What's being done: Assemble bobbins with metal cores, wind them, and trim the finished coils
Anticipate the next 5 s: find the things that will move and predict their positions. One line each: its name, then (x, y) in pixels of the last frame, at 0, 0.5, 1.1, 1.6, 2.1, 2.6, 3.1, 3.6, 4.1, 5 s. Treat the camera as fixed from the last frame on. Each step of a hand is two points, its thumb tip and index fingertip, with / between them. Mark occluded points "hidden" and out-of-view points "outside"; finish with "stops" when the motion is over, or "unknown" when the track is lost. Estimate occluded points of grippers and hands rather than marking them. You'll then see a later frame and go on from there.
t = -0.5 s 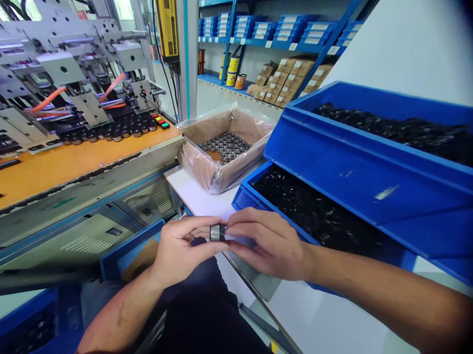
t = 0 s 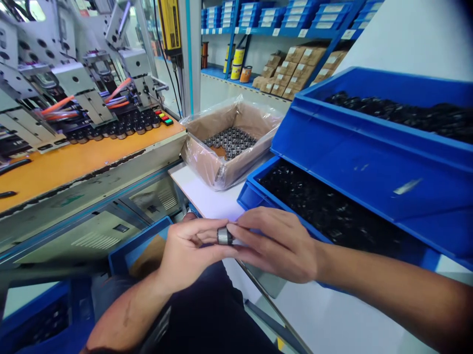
metal stator core: (223, 236) (227, 241) (228, 228) (138, 167) (87, 136) hidden hidden hidden hidden hidden
metal stator core: hidden hidden hidden hidden hidden hidden hidden (202, 186) (193, 226) (216, 232)
black plastic bobbin half: (230, 236) (227, 235) (228, 222) hidden hidden hidden hidden hidden hidden hidden
black plastic bobbin half: hidden hidden hidden hidden hidden hidden hidden hidden (222, 215) (223, 233)
left hand: (240, 256)/(232, 227) (235, 251)/(233, 229) (228, 238)/(229, 215) (147, 171)/(145, 165) (99, 137)/(94, 131) unknown
right hand: (234, 246)/(231, 236) (239, 245)/(230, 237) (238, 235)/(231, 225) (263, 195)/(256, 182) (284, 199)/(276, 201) (305, 192)/(292, 200) (298, 187)/(288, 196) (276, 193)/(279, 197) (229, 210)/(222, 209) (229, 239)/(221, 226)

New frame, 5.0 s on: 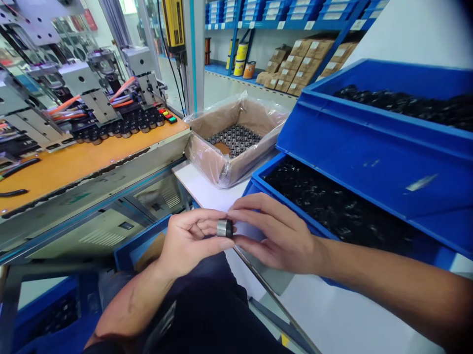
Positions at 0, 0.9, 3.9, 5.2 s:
metal stator core: (222, 228) (222, 228) (193, 220) (221, 239)
black plastic bobbin half: (230, 229) (229, 229) (187, 220) hidden
left hand: (236, 248)/(228, 217) (235, 249)/(229, 216) (204, 236)/(197, 209) (235, 255)/(228, 225)
right hand: (236, 235)/(228, 222) (234, 236)/(229, 225) (275, 180)/(267, 183) (234, 241)/(224, 233)

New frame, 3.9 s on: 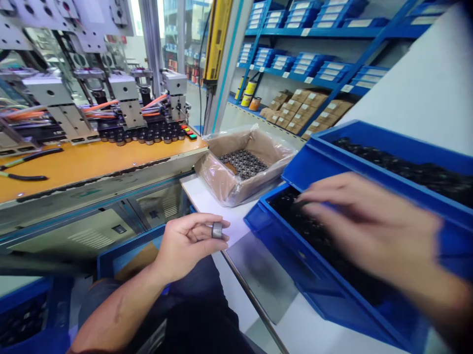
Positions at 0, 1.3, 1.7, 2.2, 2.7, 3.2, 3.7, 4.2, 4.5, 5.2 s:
metal stator core: (217, 230) (245, 252) (244, 248) (248, 248) (133, 153) hidden hidden hidden hidden hidden
metal stator core: hidden hidden hidden hidden hidden hidden hidden hidden (230, 173) (228, 244)
left hand: (228, 247)/(222, 221) (255, 270)/(255, 240) (256, 265)/(249, 236) (245, 258)/(252, 242) (138, 156)/(137, 156) (211, 149)/(208, 144) unknown
right hand: (304, 206)/(298, 208) (256, 256)/(250, 247) (254, 254)/(251, 247) (254, 252)/(247, 243) (291, 207)/(292, 207) (308, 227)/(293, 227) (314, 235)/(294, 227) (302, 226)/(292, 224) (297, 221)/(300, 226) (245, 255)/(244, 247)

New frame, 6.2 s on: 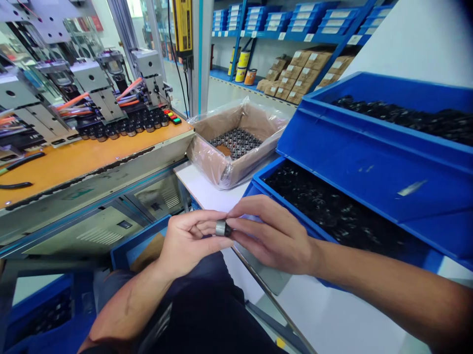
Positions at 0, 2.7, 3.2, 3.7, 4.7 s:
metal stator core: (220, 228) (170, 203) (162, 206) (178, 216) (115, 272)
black plastic bobbin half: (228, 230) (167, 204) (158, 208) (175, 216) hidden
left hand: (235, 249)/(227, 215) (186, 212)/(175, 195) (176, 214)/(166, 197) (195, 232)/(184, 205) (141, 306)/(139, 246)

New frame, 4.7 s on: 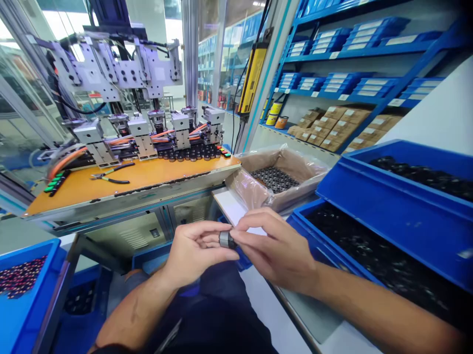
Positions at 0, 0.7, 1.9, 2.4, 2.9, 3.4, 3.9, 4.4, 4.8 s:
metal stator core: (225, 239) (155, 236) (133, 219) (174, 163) (169, 158) hidden hidden hidden hidden
black plastic bobbin half: (231, 240) (160, 234) (135, 215) hidden hidden hidden hidden hidden hidden
cutting pliers with black and yellow handles: (109, 175) (109, 175) (109, 175) (109, 175) (109, 175) (109, 175) (75, 153) (79, 113) (81, 90)
left hand: (241, 263)/(232, 230) (172, 248)/(164, 227) (130, 220)/(139, 210) (143, 216)/(135, 202) (160, 221)/(163, 214) (105, 196)/(117, 210) (58, 128)/(91, 146) (82, 152)/(92, 159) (100, 183)/(101, 191)
right hand: (241, 237)/(231, 239) (167, 240)/(147, 232) (135, 223)/(128, 214) (168, 175)/(163, 174) (170, 169)/(168, 159) (113, 185)/(115, 175) (84, 144)/(82, 155) unknown

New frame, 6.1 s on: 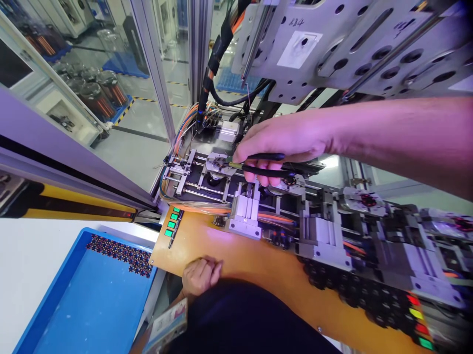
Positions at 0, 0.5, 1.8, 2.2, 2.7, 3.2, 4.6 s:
cutting pliers with black and yellow handles: (248, 165) (340, 172) (460, 175) outside outside (472, 206) outside
left hand: (218, 264)/(217, 267) (218, 263)/(216, 265) (219, 264)/(217, 265) (216, 260)/(211, 259) (218, 259)/(212, 250) stops
right hand: (231, 160)/(242, 180) (329, 165)/(352, 191) (431, 171)/(442, 194) (463, 200)/outside (461, 204)/outside (453, 203)/outside outside

